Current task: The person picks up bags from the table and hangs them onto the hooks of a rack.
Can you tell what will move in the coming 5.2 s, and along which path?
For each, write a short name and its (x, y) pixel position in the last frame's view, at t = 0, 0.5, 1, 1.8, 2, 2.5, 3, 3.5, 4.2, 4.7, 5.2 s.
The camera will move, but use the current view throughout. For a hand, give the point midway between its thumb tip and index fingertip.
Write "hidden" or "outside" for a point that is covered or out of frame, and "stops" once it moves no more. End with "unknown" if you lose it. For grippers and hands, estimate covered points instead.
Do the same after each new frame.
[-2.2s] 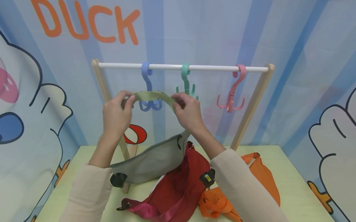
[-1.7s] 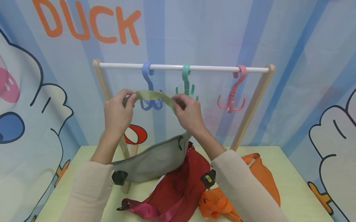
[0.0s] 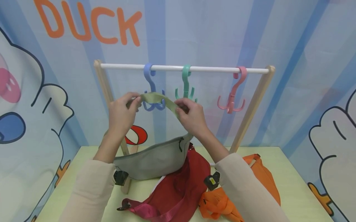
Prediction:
left hand: (143, 99) (144, 101) (143, 103) (143, 103) (143, 102) (143, 101) (143, 99) (143, 99) (141, 103) (141, 105) (140, 109)

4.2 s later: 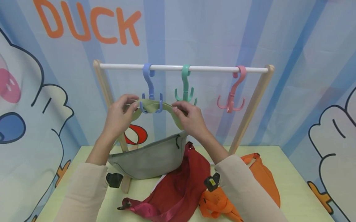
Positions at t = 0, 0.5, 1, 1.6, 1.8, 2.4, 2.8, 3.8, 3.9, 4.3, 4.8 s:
left hand: (141, 103) (140, 105) (140, 109) (137, 113) (136, 114) (135, 115) (136, 114) (132, 118) (132, 119) (135, 124) (138, 128)
right hand: (173, 108) (173, 110) (173, 113) (176, 115) (177, 116) (177, 117) (177, 118) (182, 122) (183, 122) (187, 124) (188, 128)

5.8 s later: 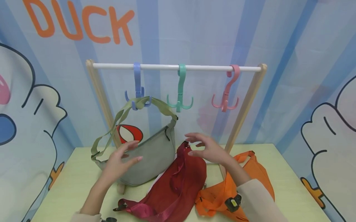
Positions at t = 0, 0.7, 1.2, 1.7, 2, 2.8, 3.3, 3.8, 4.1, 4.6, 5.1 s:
left hand: (144, 147) (152, 161) (158, 172) (163, 183) (166, 189) (166, 197) (166, 198) (166, 199) (166, 200) (167, 203) (167, 206)
right hand: (185, 142) (184, 155) (184, 162) (183, 169) (182, 171) (180, 172) (177, 171) stops

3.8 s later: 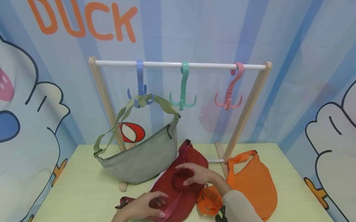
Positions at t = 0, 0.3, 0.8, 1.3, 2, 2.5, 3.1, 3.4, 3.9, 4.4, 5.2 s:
left hand: (167, 197) (167, 198) (169, 201) (169, 204) (167, 206) (164, 204) (160, 201) stops
right hand: (179, 170) (179, 171) (178, 172) (179, 172) (179, 170) (182, 173) (184, 180) (184, 178) (182, 178) (180, 180) (183, 178)

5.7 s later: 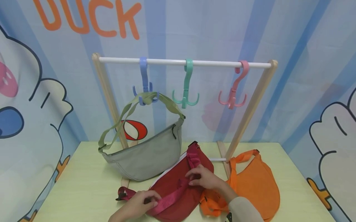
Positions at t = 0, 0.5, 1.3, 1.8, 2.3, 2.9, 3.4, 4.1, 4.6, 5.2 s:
left hand: (161, 195) (160, 188) (157, 180) (157, 178) (154, 176) (152, 172) (151, 168) (150, 163) (149, 161) (148, 156)
right hand: (187, 175) (188, 172) (190, 165) (192, 163) (191, 160) (192, 160) (191, 156) (191, 150) (191, 147) (191, 143)

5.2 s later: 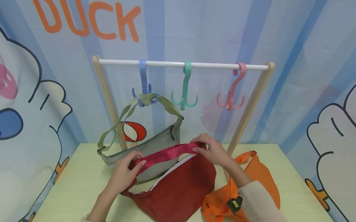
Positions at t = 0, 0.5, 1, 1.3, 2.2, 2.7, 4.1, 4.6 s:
left hand: (147, 157) (147, 154) (147, 151) (149, 151) (148, 145) (148, 142) (146, 136) (145, 137)
right hand: (190, 144) (190, 142) (191, 140) (192, 138) (194, 134) (195, 132) (198, 130) (199, 131)

